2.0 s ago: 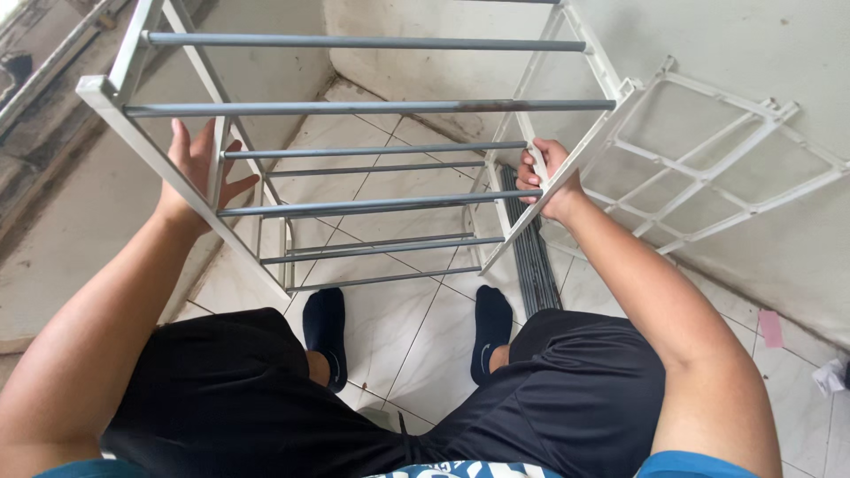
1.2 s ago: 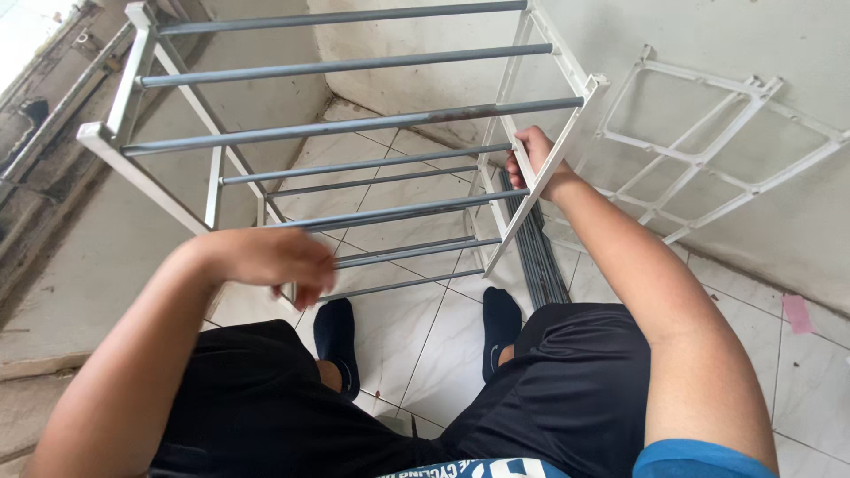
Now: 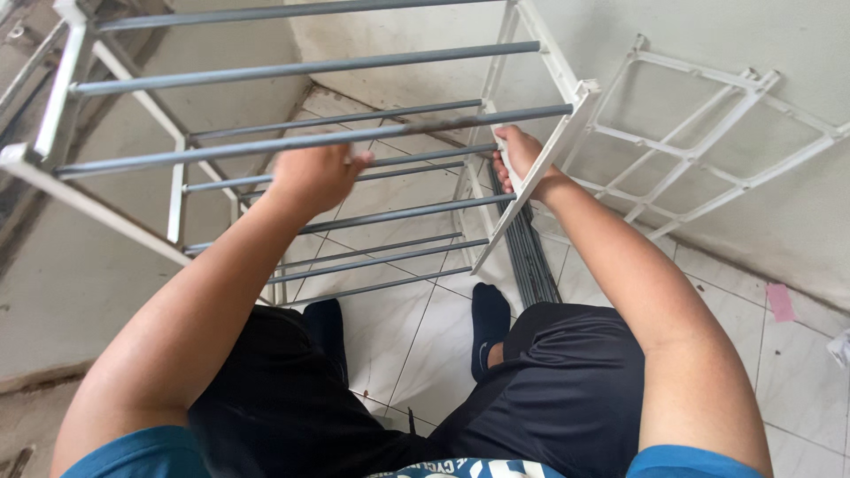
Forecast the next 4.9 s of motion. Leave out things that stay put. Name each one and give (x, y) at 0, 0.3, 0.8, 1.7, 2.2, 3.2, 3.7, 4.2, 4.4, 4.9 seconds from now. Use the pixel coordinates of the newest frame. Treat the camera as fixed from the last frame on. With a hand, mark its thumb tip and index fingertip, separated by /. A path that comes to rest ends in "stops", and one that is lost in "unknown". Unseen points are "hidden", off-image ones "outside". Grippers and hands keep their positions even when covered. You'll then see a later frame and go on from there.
white shoe rack with gray rods: (345, 165) (346, 159) (348, 156) (341, 156) (340, 164) (345, 169) (341, 167) (337, 162) (338, 158) (338, 138)
left hand: (367, 155)/(335, 154) (224, 145)/(181, 160) (223, 146)/(212, 171) (227, 115)/(209, 139) (332, 115)/(320, 105) (420, 124)/(395, 138) (420, 123)/(396, 134) (415, 117)/(389, 132) (412, 114)/(392, 128) (362, 171)/(340, 122)
right hand: (499, 126)/(497, 155) (494, 121)/(493, 150) (491, 123)/(488, 151) (465, 123)/(466, 120) (472, 114)/(474, 122) (474, 117)/(477, 130) (468, 114)/(473, 123) (468, 104)/(475, 120) (468, 101)/(474, 117) (466, 89)/(467, 100)

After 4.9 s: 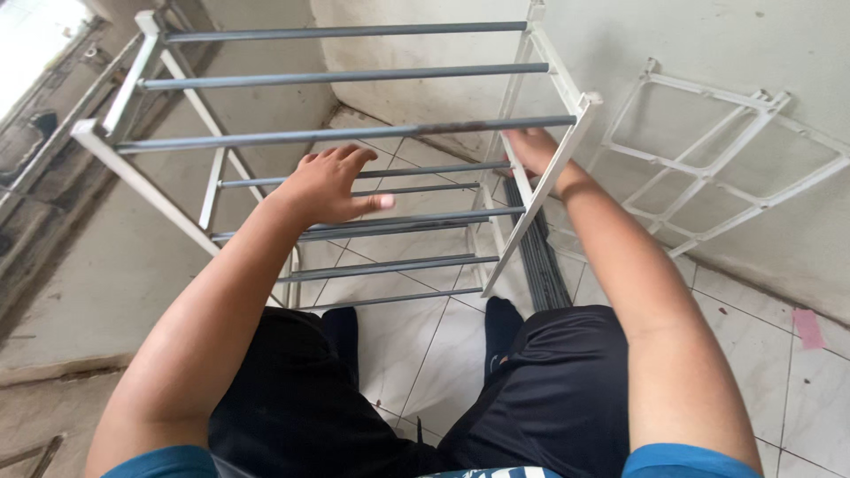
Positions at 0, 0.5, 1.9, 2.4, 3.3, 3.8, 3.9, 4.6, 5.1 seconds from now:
white shoe rack with gray rods: (365, 167) (357, 170) (464, 183) (485, 175) (461, 180) (416, 195) (409, 203) (394, 202) (376, 197)
left hand: (390, 203)/(369, 153) (356, 223)/(346, 159) (365, 169)/(347, 184) (423, 209)/(399, 189) (399, 184)/(399, 133) (405, 210)/(408, 169) (408, 215)/(412, 171) (401, 234)/(401, 183) (384, 233)/(384, 185)
right hand: (498, 122)/(498, 133) (554, 113)/(573, 144) (477, 203)/(489, 149) (524, 198)/(548, 151) (443, 236)/(485, 172) (439, 317)/(467, 309) (445, 329)/(468, 322) (445, 229)/(439, 176) (426, 228)/(412, 183)

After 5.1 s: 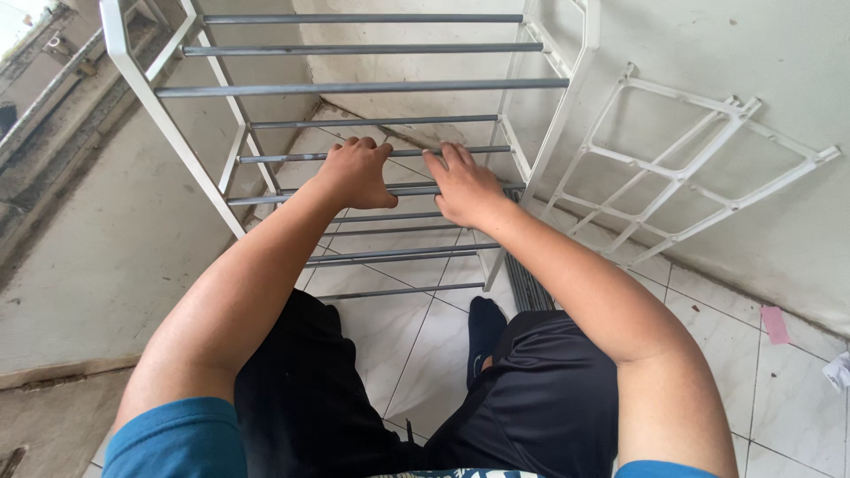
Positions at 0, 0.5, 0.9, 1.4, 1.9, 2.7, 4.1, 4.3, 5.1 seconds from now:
white shoe rack with gray rods: (380, 162) (377, 171) (376, 169) (375, 167) (378, 164) (381, 159) (375, 181) (380, 180) (378, 191)
left hand: (388, 204)/(386, 150) (370, 207)/(371, 148) (254, 226)/(232, 239) (242, 202)/(231, 197) (245, 207)/(232, 210) (246, 203)/(234, 199) (438, 220)/(426, 196) (443, 218)/(424, 210) (445, 227)/(421, 234)
right hand: (436, 196)/(421, 145) (422, 203)/(420, 174) (403, 207)/(408, 176) (394, 200)/(407, 195) (398, 196)/(405, 199) (395, 195)/(405, 196) (497, 211)/(511, 152) (481, 216)/(487, 171) (470, 219)/(493, 202)

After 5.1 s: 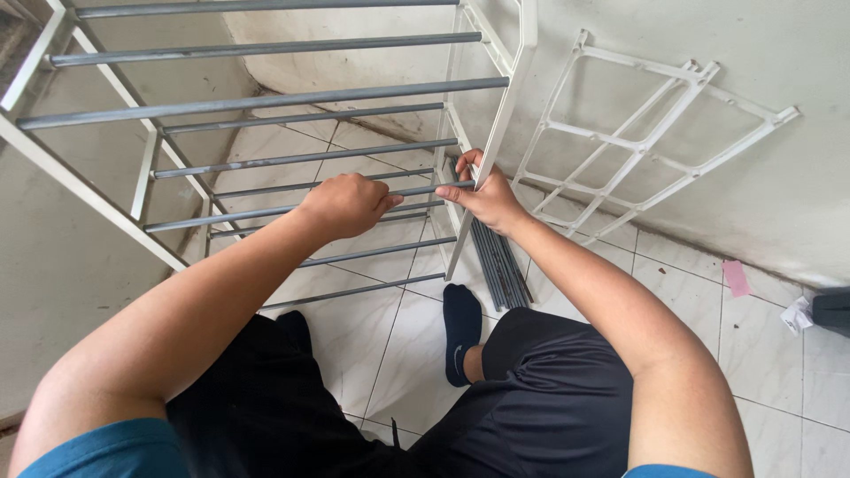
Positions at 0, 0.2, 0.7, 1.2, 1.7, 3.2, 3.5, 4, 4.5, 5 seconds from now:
white shoe rack with gray rods: (319, 166) (316, 162) (312, 158) (309, 173) (318, 185) (326, 175) (333, 175) (347, 170) (337, 172) (340, 181)
left hand: (401, 199)/(377, 210) (399, 197)/(373, 205) (384, 191)/(366, 194) (334, 169)/(323, 147) (342, 187)/(313, 195) (237, 145)/(202, 180) (242, 150)/(202, 195) (246, 145)/(176, 173) (274, 179)/(248, 178) (135, 165)/(154, 187)
right hand: (426, 187)/(449, 166) (428, 188)/(444, 159) (511, 112)/(467, 106) (446, 154)/(432, 132) (443, 179)/(435, 162) (442, 152)/(453, 170) (438, 153)/(459, 172) (570, 87)/(568, 117) (344, 175)/(344, 152) (309, 182)/(326, 171)

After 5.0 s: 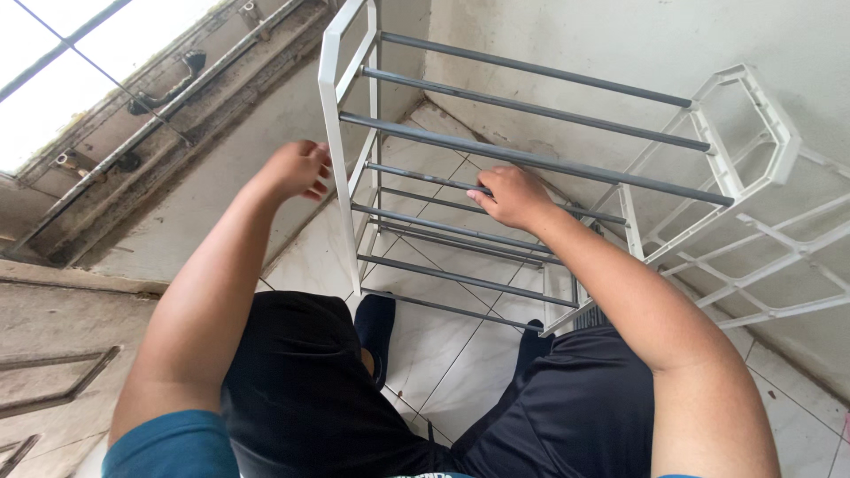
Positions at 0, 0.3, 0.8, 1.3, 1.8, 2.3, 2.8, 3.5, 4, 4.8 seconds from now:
white shoe rack with gray rods: (489, 199) (489, 207) (493, 211) (490, 208) (491, 211) (495, 219) (496, 222) (494, 217) (495, 216) (489, 219)
left hand: (333, 137)/(336, 159) (366, 145)/(357, 178) (372, 156)/(366, 176) (370, 148)/(367, 168) (374, 151)/(365, 183) (372, 142)/(378, 150) (375, 148)/(380, 166) (377, 146)/(378, 154) (372, 148)/(373, 149) (368, 157)/(370, 161)
right hand: (462, 192)/(478, 186) (454, 200)/(466, 196) (463, 204)/(474, 210) (463, 203)/(475, 199) (459, 202)/(464, 212) (478, 173)/(481, 167) (479, 171)/(483, 178) (472, 172)/(483, 170) (470, 171)/(473, 170) (464, 173)/(464, 172)

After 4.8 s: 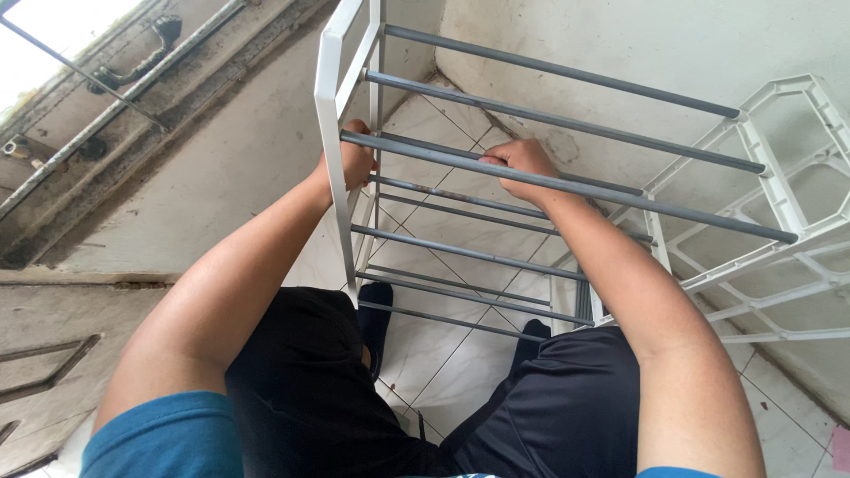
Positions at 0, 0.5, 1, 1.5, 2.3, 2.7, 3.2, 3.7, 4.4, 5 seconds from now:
white shoe rack with gray rods: (499, 212) (499, 214) (491, 213) (482, 204) (475, 212) (468, 223) (462, 228) stops
left hand: (372, 134)/(373, 138) (373, 132)/(375, 143) (377, 128)/(375, 131) (386, 136)/(379, 141) (453, 272)/(447, 268) (500, 214)/(488, 189) (507, 199)/(493, 195) (505, 194)/(492, 196) (500, 198)/(480, 192) (500, 192)/(480, 195)
right hand: (477, 160)/(477, 158) (470, 159)/(471, 159) (517, 173)/(524, 150) (829, 250)/(788, 279) (629, 247)/(617, 237) (621, 232)/(605, 232) (623, 230)/(615, 217) (622, 226)/(623, 210) (622, 224)/(610, 232) (620, 220)/(606, 227)

